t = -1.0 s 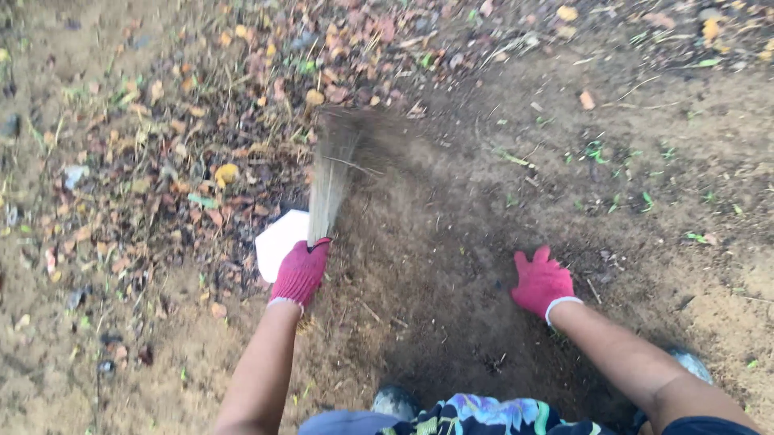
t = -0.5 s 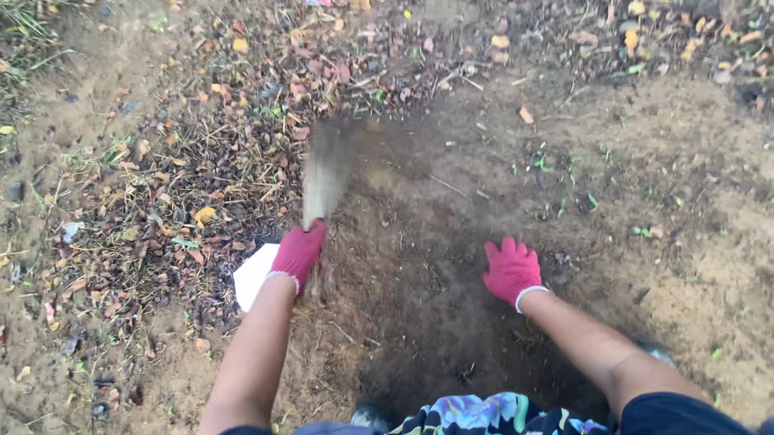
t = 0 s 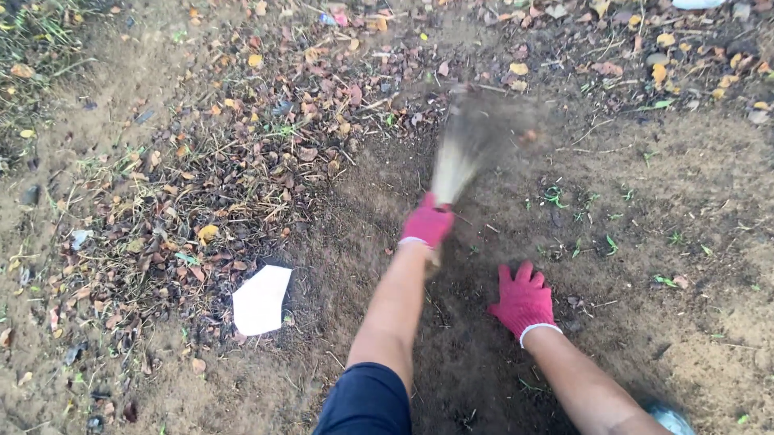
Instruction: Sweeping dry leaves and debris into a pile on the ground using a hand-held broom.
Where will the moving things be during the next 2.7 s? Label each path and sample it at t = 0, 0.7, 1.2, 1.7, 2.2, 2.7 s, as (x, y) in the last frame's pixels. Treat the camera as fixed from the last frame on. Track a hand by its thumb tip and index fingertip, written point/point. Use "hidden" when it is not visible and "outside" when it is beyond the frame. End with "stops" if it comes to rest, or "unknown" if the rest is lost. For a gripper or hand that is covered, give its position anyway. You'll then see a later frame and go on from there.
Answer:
straw hand broom: (453, 172) (321, 204) (423, 226) (399, 233) (499, 205) (506, 129)
pinkish-brown dry leaf: (530, 134) (470, 136) (477, 135) (466, 120) hidden hidden
left hand: (448, 213)/(434, 199) (353, 228)/(346, 225) (439, 272)/(425, 262) (430, 288)/(418, 270) (543, 227)/(519, 223) (538, 148)/(522, 155)
right hand: (490, 314)/(506, 266) (489, 311)/(507, 265) (516, 324)/(533, 290) (638, 268)/(648, 244) (743, 265)/(748, 232) (687, 247)/(708, 214)

